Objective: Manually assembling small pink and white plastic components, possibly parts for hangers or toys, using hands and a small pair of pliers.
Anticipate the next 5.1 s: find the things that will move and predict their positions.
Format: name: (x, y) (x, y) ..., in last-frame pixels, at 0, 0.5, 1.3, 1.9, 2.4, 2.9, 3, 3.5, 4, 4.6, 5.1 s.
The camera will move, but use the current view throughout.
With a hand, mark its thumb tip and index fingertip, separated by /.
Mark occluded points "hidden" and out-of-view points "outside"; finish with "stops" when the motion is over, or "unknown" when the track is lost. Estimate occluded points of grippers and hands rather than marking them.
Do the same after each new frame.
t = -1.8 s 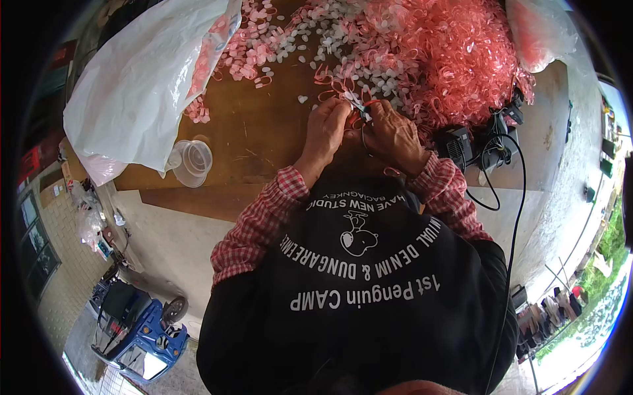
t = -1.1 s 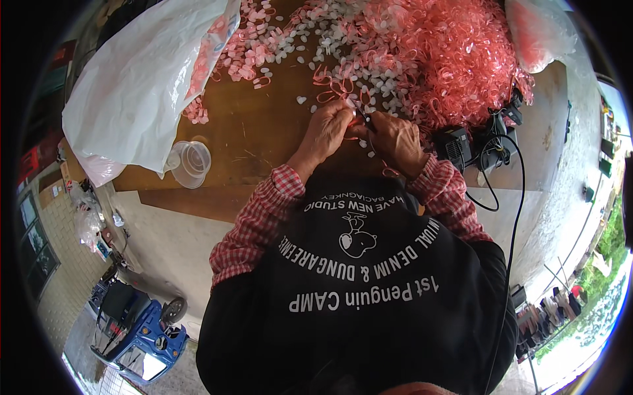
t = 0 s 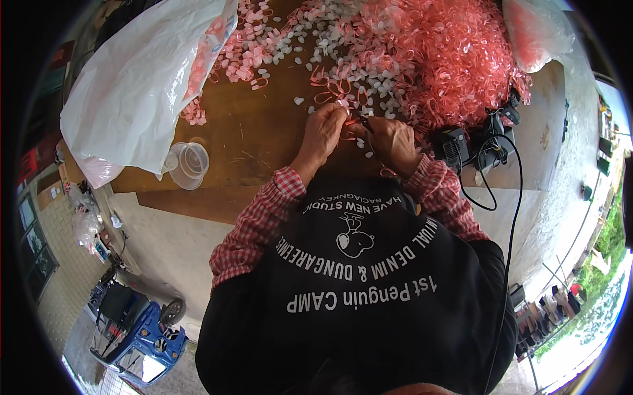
orange-handled scissors: (363, 121) (374, 106) (419, 91) (381, 79) (296, 1) outside outside (229, 10) (182, 51) (187, 69) (194, 91)
large white plastic bag: (143, 85) (143, 85) (143, 85) (137, 84) (125, 84) (137, 81) (137, 81) (124, 84) (118, 90) (115, 97) (113, 105)
small heap of pink clips with white pads: (243, 49) (243, 49) (243, 49) (243, 49) (243, 49) (243, 49) (243, 49) (215, 57) (208, 70) (223, 78) (234, 87)
small pink plastic clip: (345, 107) (358, 111) (350, 94) hidden hidden hidden hidden hidden hidden hidden hidden
left hand: (343, 111)/(346, 122) (357, 121)/(350, 118) (352, 101)/(345, 94) (204, 66)/(217, 72) (151, 55)/(160, 50) (212, 60)/(203, 52) (199, 56)/(195, 51) (155, 68)/(151, 45) (140, 64)/(140, 38) (133, 64)/(138, 32) (135, 58)/(140, 27)
right hand: (352, 134)/(377, 134) (363, 117)/(371, 112) (407, 93)/(402, 100) (367, 81)/(367, 89) (290, 13)/(299, 0) (262, 6)/outside outside (231, 20)/(231, 4) (186, 59)/(180, 46) (197, 77)/(191, 69) (205, 93)/(196, 84)

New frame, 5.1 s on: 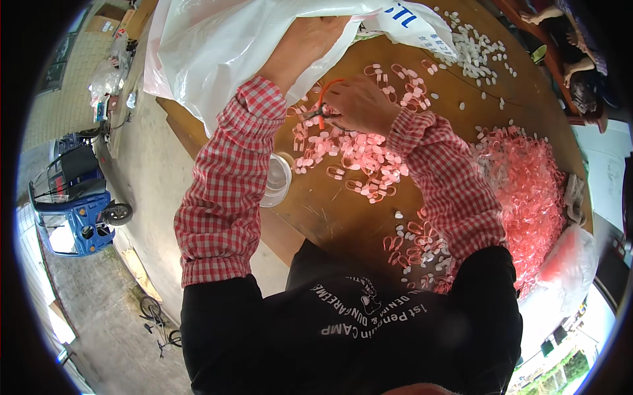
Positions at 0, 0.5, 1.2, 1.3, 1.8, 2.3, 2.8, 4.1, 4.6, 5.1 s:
orange-handled scissors: (323, 111) (303, 121) (385, 77) (364, 95) (382, 101) (292, 139) (395, 122) (452, 120) (447, 168) (466, 180)
large white plastic bag: (240, 39) (242, 51) (262, 41) (263, 42) (254, 40) (250, 51) (275, 67) (296, 75) stops
small heap of pink clips with white pads: (361, 148) (357, 151) (380, 162) (376, 166) (374, 165) (369, 165) (370, 170) (381, 171) stops
left hand: (314, 26)/(350, 2) (337, 38)/(354, 25) (319, 33)/(350, 15) (323, 32)/(356, 16) (308, 33)/(347, 18) (299, 48)/(330, 32) (392, 84)/(399, 84) (354, 202)/(351, 175) (353, 213)/(355, 201) outside
right hand: (331, 123)/(331, 106) (309, 133)/(307, 115) (381, 89)/(386, 71) (367, 106)/(367, 87) (383, 108)/(388, 94) (302, 149)/(295, 136) (394, 132)/(398, 120) (442, 124)/(451, 120) (434, 173)/(446, 163) (458, 183)/(464, 182)

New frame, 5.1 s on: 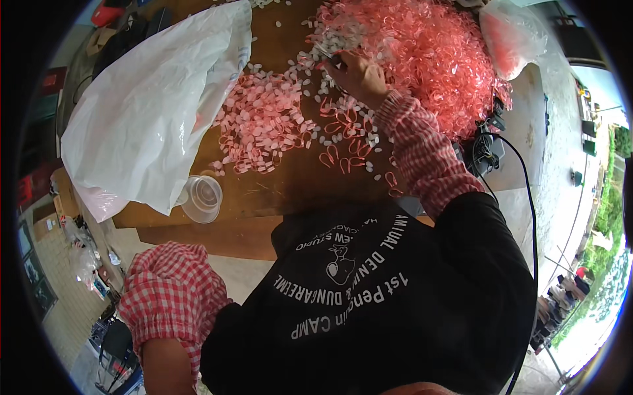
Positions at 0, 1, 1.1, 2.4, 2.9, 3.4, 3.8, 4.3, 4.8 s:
orange-handled scissors: (334, 60) (392, 89) (392, 95) (335, 165) (386, 140) (368, 143) (348, 124) (347, 121) (342, 141)
small pink plastic clip: hidden hidden hidden hidden hidden (298, 128) (317, 132) (330, 144) (329, 143)
left hand: outside (331, 147)/(328, 122) (334, 147)/(331, 120) (314, 145)/(314, 137) (305, 128)/(306, 118) (296, 133)/(295, 128) (305, 134)/(309, 128) (324, 150)/(324, 142) (326, 149)/(329, 142)
right hand: (329, 68)/(336, 64) (383, 95)/(393, 92) (384, 100)/(393, 97) (347, 177)/(347, 163) (387, 148)/(393, 135) (369, 153)/(376, 146) (343, 135)/(344, 131) (339, 133)/(337, 137) (340, 148)/(344, 138)

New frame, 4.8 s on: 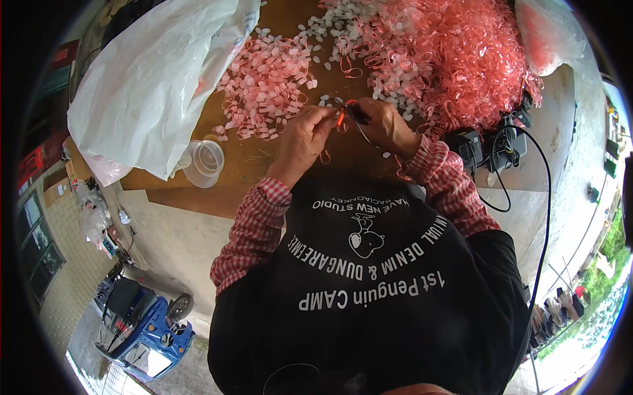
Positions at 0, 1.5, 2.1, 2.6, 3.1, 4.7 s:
orange-handled scissors: (351, 112) (380, 116) (381, 101) (388, 96) (389, 114) (402, 107)
small pink plastic clip: (336, 113) (350, 121) (326, 108) (364, 108) (368, 96) (372, 93)
left hand: (332, 119)/(335, 112) (342, 125)/(343, 122) (324, 107)/(318, 103) (366, 117)/(366, 108) (361, 104)/(367, 94) (368, 99)/(372, 94)
right hand: (347, 119)/(353, 108) (371, 138)/(368, 140) (366, 113)/(368, 112) (372, 108)/(376, 102) (373, 147)/(394, 117) (391, 116)/(398, 122)

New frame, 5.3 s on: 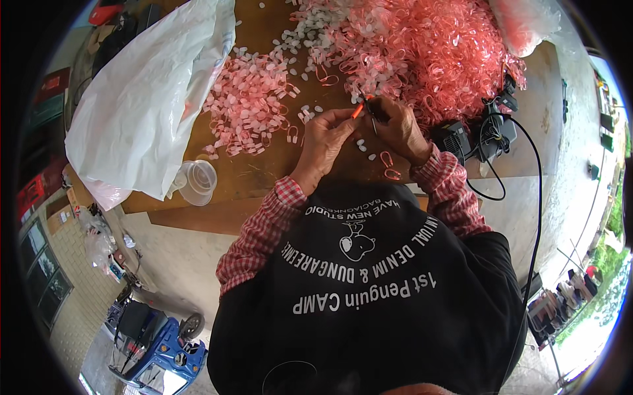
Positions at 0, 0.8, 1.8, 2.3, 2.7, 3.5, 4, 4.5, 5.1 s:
orange-handled scissors: (366, 107) (377, 111) (369, 118) (383, 104) (397, 115) (382, 119) (379, 120) (369, 108) (351, 102)
small pink plastic clip: (356, 115) (344, 92) (353, 100) (358, 109) (338, 98) hidden hidden hidden hidden
small pink plastic clip: hidden hidden hidden hidden hidden hidden hidden (273, 63) (334, 102)
left hand: (355, 119)/(358, 113) (350, 108)/(344, 106) (350, 108)/(347, 105) (351, 108)/(355, 112) (342, 101)/(340, 99) (271, 52)/(270, 49) (270, 66)/(263, 62) (267, 69)/(270, 65) (323, 109)/(325, 97)
right hand: (364, 118)/(368, 106) (367, 129)/(384, 108) (362, 130)/(380, 126) (366, 118)/(364, 115) (392, 129)/(401, 120) (380, 131)/(394, 124) (378, 130)/(392, 125) (366, 124)/(373, 109) (345, 119)/(353, 103)

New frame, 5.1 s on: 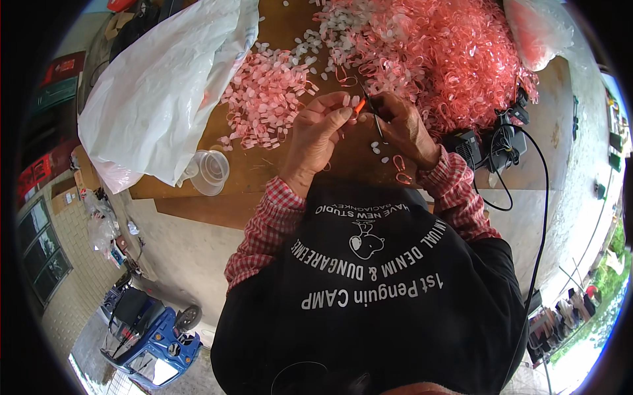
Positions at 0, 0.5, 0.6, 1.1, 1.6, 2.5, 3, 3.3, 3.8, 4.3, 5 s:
orange-handled scissors: (369, 105) (373, 110) (373, 109) (373, 104) (382, 112) (414, 95) (407, 95) (399, 101) (396, 107) (388, 114) (377, 109)
small pink plastic clip: (353, 103) (350, 95) (353, 95) (358, 92) (357, 95) (361, 100) (363, 102) (373, 108) (378, 116) (360, 94) (361, 95)
left hand: (342, 109)/(345, 97) (345, 104)/(348, 92) (349, 104)/(351, 94) (352, 99)/(355, 91) (355, 98)/(355, 91) unknown
right hand: (362, 120)/(370, 105) (364, 147)/(378, 102) (364, 146)/(378, 102) (364, 132)/(380, 103) (379, 121)/(390, 125) (451, 90)/(394, 116) (384, 111)/(381, 101) (380, 116)/(379, 101) (380, 118)/(383, 107) (376, 130)/(394, 112) (372, 132)/(388, 113)

